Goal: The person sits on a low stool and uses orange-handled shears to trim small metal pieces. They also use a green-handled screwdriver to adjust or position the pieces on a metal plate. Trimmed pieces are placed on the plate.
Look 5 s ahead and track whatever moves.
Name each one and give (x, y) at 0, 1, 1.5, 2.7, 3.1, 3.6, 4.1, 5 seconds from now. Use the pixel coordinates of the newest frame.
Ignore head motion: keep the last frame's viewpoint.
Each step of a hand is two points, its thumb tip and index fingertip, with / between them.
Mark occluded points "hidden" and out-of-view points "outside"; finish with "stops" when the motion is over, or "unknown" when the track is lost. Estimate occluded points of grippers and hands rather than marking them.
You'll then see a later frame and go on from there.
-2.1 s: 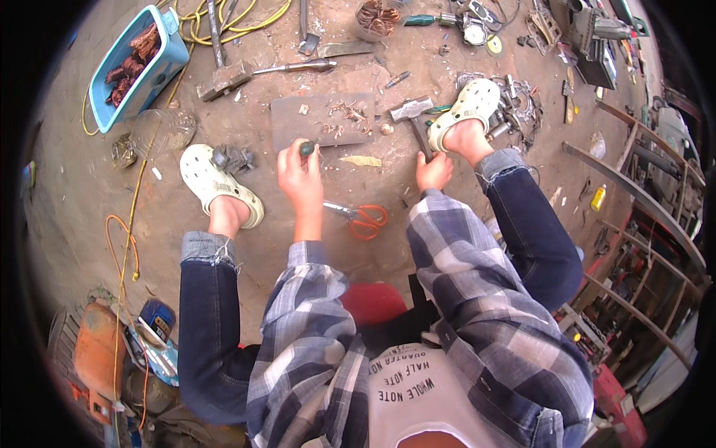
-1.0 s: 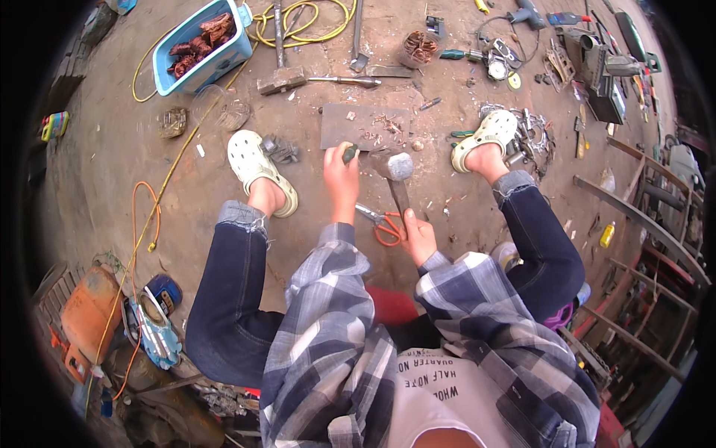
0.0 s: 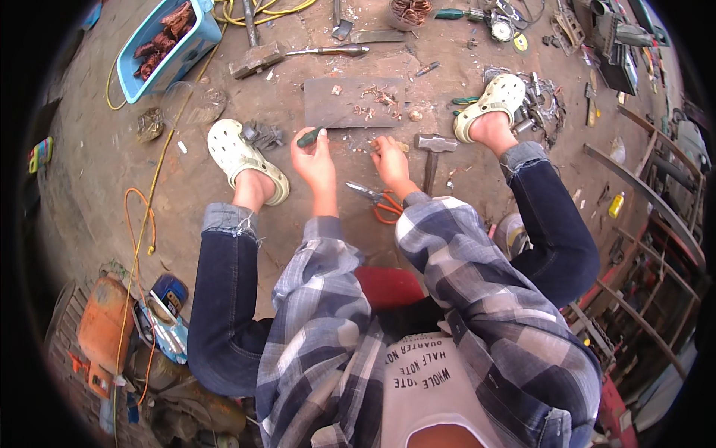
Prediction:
green-handled screwdriver: (310, 137) (314, 142) (319, 139) (320, 127) (327, 122) (336, 121) (327, 122) (313, 124)
small sledge hammer with dark handle: (432, 160) (432, 160) (432, 160) (432, 160) (432, 159) (435, 148) (365, 150) (391, 172)
left hand: (322, 131)/(312, 129) (324, 136)/(313, 133) (328, 133)/(316, 129) (330, 128)/(323, 118) (334, 125)/(329, 115) (339, 121)/(337, 112) (337, 125)/(340, 113) (325, 122)/(321, 116)
right hand: (375, 155)/(376, 147) (343, 121)/(344, 115) (343, 120)/(344, 116) (343, 119)/(343, 114) (422, 167)/(441, 167) (433, 157)/(428, 175) (373, 171)/(370, 195) (395, 188)/(385, 213)

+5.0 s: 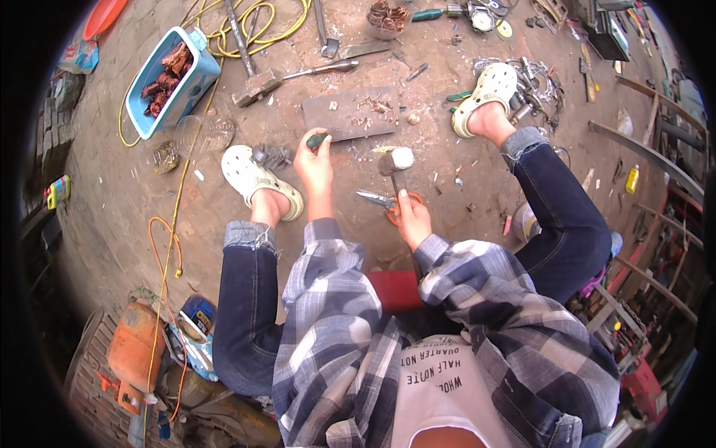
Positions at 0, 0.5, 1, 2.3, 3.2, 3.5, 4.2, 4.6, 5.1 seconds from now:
green-handled screwdriver: (317, 141) (321, 141) (325, 136) (287, 149) (396, 313) (393, 387) (421, 431) (431, 427) (424, 422)
small sledge hammer with dark handle: (397, 177) (394, 179) (387, 178) (393, 174) (462, 292) stops
small copper-colored metal piece: hidden hidden hidden hidden (494, 248) (503, 295) (523, 354) (527, 356) (529, 347)
left hand: (328, 138)/(323, 132) (330, 140)/(325, 134) (333, 138)/(328, 131) (300, 144)/(294, 139) (420, 308)/(401, 297) (407, 386)/(389, 380) (444, 425)/(422, 428) (452, 421)/(430, 423) (447, 416)/(426, 418)
right hand: (402, 192)/(395, 217) (399, 192)/(395, 215) (391, 197)/(389, 218) (387, 195)/(400, 200) (503, 238)/(480, 216) (526, 301)/(504, 280) (529, 362)/(523, 340) (530, 364)/(526, 344) (536, 354)/(530, 335)

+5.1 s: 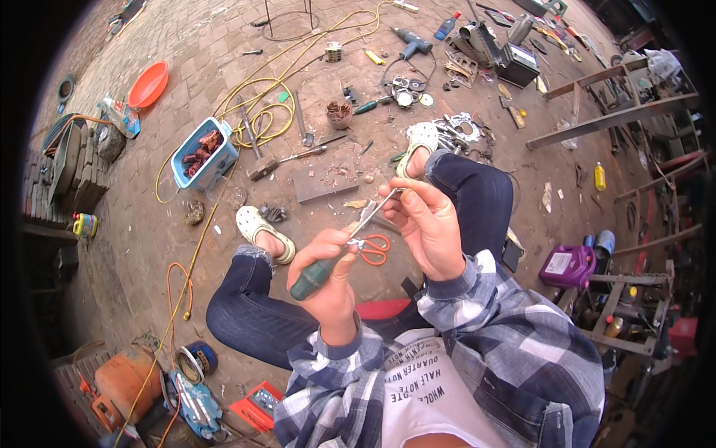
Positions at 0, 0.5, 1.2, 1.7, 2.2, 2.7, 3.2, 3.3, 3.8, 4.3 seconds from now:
green-handled screwdriver: (335, 256) (338, 255) (321, 238) (316, 251) (305, 283) (333, 273) (318, 273) (315, 274) (308, 277) (309, 280)
small copper-colored metal piece: (399, 190) (403, 196) (406, 210) (411, 206) (395, 224) (371, 245) (370, 248) (369, 249) (369, 256) (366, 257)
left hand: (356, 256)/(333, 246) (363, 257)/(342, 246) (336, 243)/(322, 224) (329, 256)/(308, 239) (345, 265)/(336, 252) (363, 252)/(357, 245) (362, 254)/(349, 244) (361, 255)/(349, 248) (362, 263)/(349, 255) (360, 264)/(349, 254)
right hand: (410, 194)/(392, 180) (410, 197)/(394, 187) (408, 212)/(394, 203) (421, 209)/(401, 194) (397, 226)/(381, 216) (380, 246)/(368, 237) (372, 255)/(369, 244) (372, 256)/(368, 244) (375, 260)/(367, 247) (375, 263)/(371, 249)

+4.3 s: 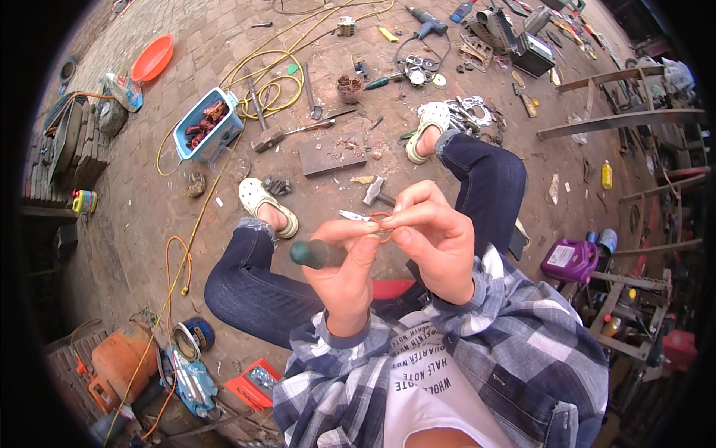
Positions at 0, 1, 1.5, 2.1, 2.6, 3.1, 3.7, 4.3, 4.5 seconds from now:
green-handled screwdriver: (318, 254) (423, 147) (359, 167) (341, 170) (332, 169) (327, 169) hidden hidden hidden
small copper-colored metal piece: (381, 232) (367, 192) (353, 184) (342, 179) stops
left hand: (374, 239)/(363, 228) (364, 195)/(361, 193) (325, 177)/(325, 177) (332, 175)/(330, 181) stops
right hand: (391, 238)/(387, 224) (447, 141)/(439, 135) (367, 171)/(364, 168) (345, 176)/(345, 170) (339, 175)/(336, 168) (338, 179)/(335, 171) stops

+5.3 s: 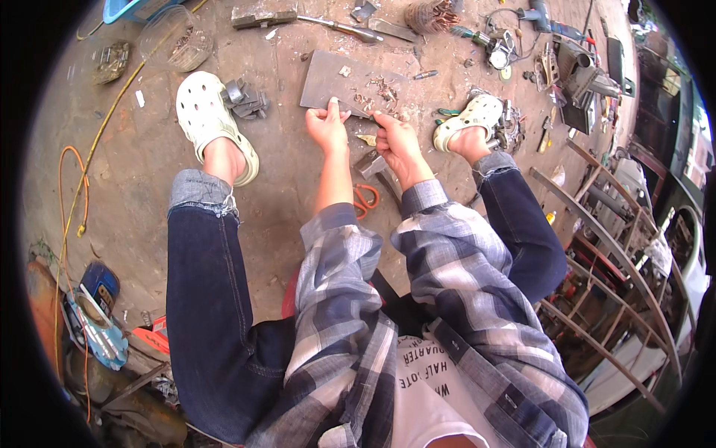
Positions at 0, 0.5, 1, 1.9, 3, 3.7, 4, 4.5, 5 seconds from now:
green-handled screwdriver: (371, 120) (367, 125) (405, 149) (381, 128) stops
orange-handled shears: (361, 196) (361, 196) (361, 196) (348, 200) (512, 380) (509, 391) (507, 401) (502, 394) (504, 388)
small copper-colored metal piece: (350, 113) (351, 114) (328, 107) (340, 82) (492, 359) hidden hidden hidden hidden
left hand: (333, 99)/(327, 111) (333, 99)/(326, 112) (333, 106)/(323, 109) (339, 85)/(329, 80) (488, 355)/(490, 368) (479, 361)/(487, 359) (478, 361)/(485, 365) (473, 365)/(474, 369) (463, 356)/(466, 351)
right hand: (376, 113)/(368, 114) (361, 121)/(365, 114) (398, 156)/(413, 136) (347, 211)/(355, 193) (450, 344)/(482, 313) (448, 353)/(478, 322) (449, 360)/(477, 340) (445, 366)/(469, 333) (443, 365)/(474, 326)

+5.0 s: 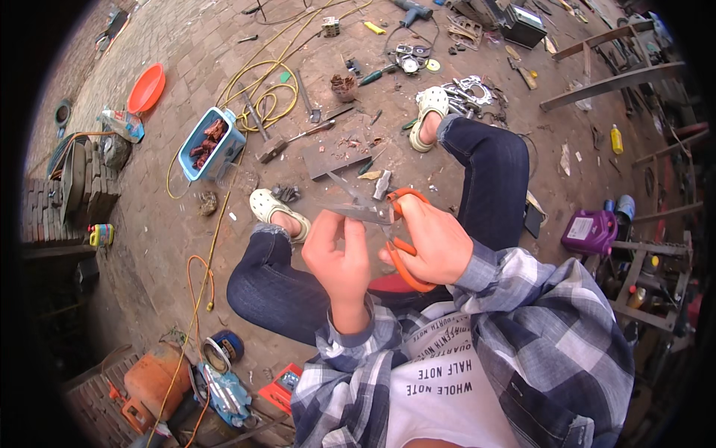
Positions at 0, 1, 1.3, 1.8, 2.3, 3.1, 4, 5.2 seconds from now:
orange-handled shears: (389, 222) (397, 216) (391, 217) (391, 185) (416, 100) (419, 109) (390, 109) (373, 115)
left hand: (352, 217)/(353, 212) (360, 205)/(361, 204) (360, 200)/(371, 201) (308, 200)/(320, 202) (356, 208)/(351, 206) (356, 199)/(353, 198) (285, 180)/(285, 179) (239, 191)/(241, 186)
right hand: (385, 255)/(401, 212) (392, 243)/(411, 208) (386, 243)/(396, 227) (391, 202)/(386, 209) (448, 104)/(418, 134) (445, 116)/(422, 151) (419, 116)/(398, 144) (397, 124)/(385, 144)

